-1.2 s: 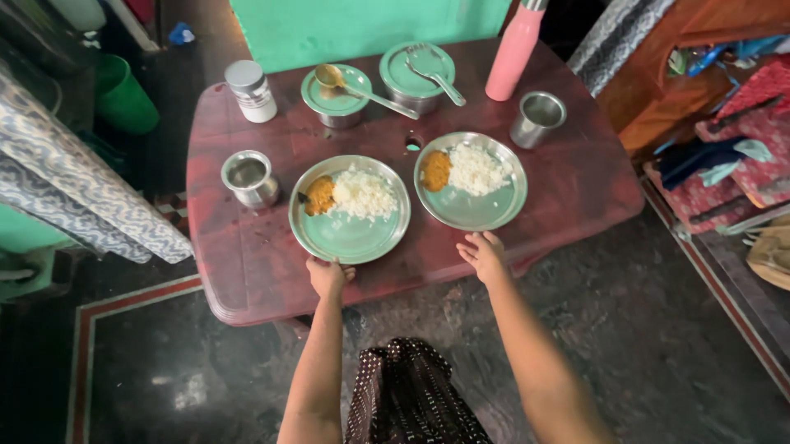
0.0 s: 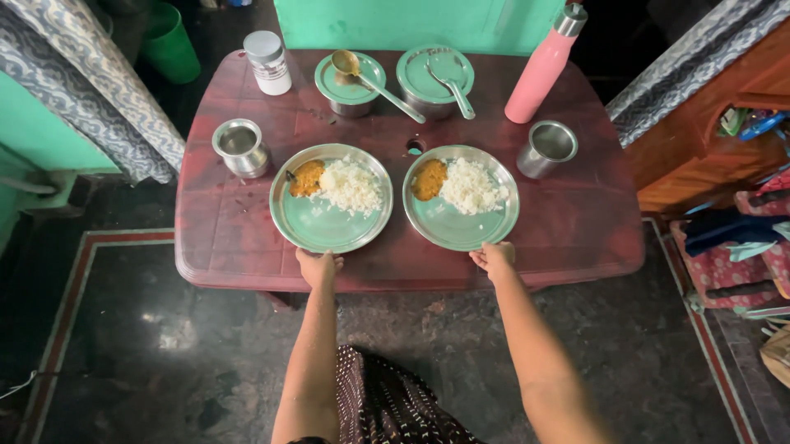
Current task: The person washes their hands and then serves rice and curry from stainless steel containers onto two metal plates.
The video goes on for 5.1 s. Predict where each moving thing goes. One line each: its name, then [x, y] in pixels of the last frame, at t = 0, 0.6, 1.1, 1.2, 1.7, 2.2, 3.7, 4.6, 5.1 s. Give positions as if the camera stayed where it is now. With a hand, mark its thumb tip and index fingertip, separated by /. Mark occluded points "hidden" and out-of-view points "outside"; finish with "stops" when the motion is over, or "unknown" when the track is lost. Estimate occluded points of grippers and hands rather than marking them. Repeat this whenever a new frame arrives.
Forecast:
steel plate with rice and curry: [331, 199] [336, 202] [342, 203] [342, 203] [341, 206] [347, 209] [340, 198] [338, 191] [346, 177]
left hand: [331, 251]/[306, 242] [336, 252]/[313, 244] [341, 254]/[318, 246] [342, 253]/[318, 246] [341, 256]/[319, 252] [348, 260]/[326, 254] [297, 230]/[288, 224] [291, 215]/[286, 217] [358, 189]/[347, 179]
right hand: [484, 241]/[481, 242] [488, 242]/[484, 246] [491, 242]/[488, 247] [490, 241]/[487, 246] [488, 244]/[485, 249] [496, 246]/[491, 253] [391, 224]/[398, 229] [378, 219]/[378, 229] [482, 211]/[483, 213]

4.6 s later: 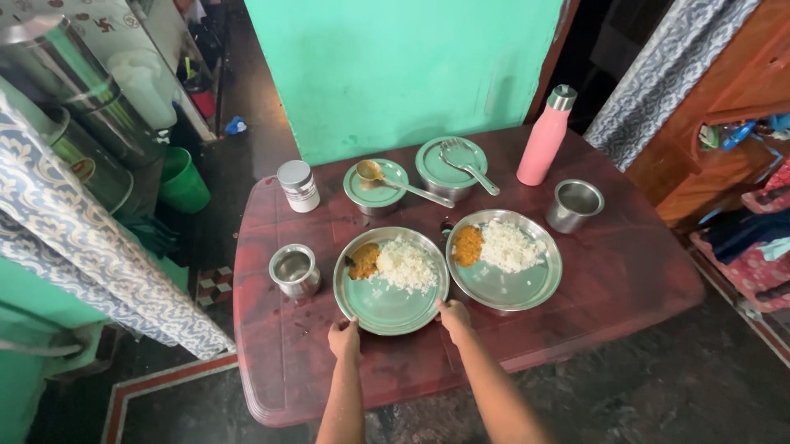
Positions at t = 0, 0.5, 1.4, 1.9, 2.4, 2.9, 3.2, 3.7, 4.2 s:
steel plate with rice and curry: [391, 280] [400, 266] stops
steel plate with rice and curry: [504, 260] [504, 260] [509, 234] stops
white jar with grey lid: [299, 186] [299, 186] [299, 186] [299, 186] [299, 186] [299, 186] [307, 175] [318, 183] [335, 180]
curry-stained steel ladle: [404, 186] [404, 186] [404, 186] [404, 186] [404, 186] [404, 186] [416, 180] [415, 182] [420, 174]
left hand: [354, 316]/[349, 319] [422, 276]/[408, 269] [480, 272]/[484, 277] [408, 267]/[404, 274] [324, 300]/[305, 301] [319, 197]/[293, 188] [332, 175]/[306, 151] [327, 178]/[324, 156] [352, 202]/[335, 170]
right hand: [436, 298]/[437, 308] [535, 266]/[535, 268] [558, 241]/[559, 241] [531, 236]/[536, 236] [415, 268]/[420, 260] [380, 199]/[383, 191] [401, 178]/[401, 172] [409, 186]/[408, 181] [418, 197]/[419, 190]

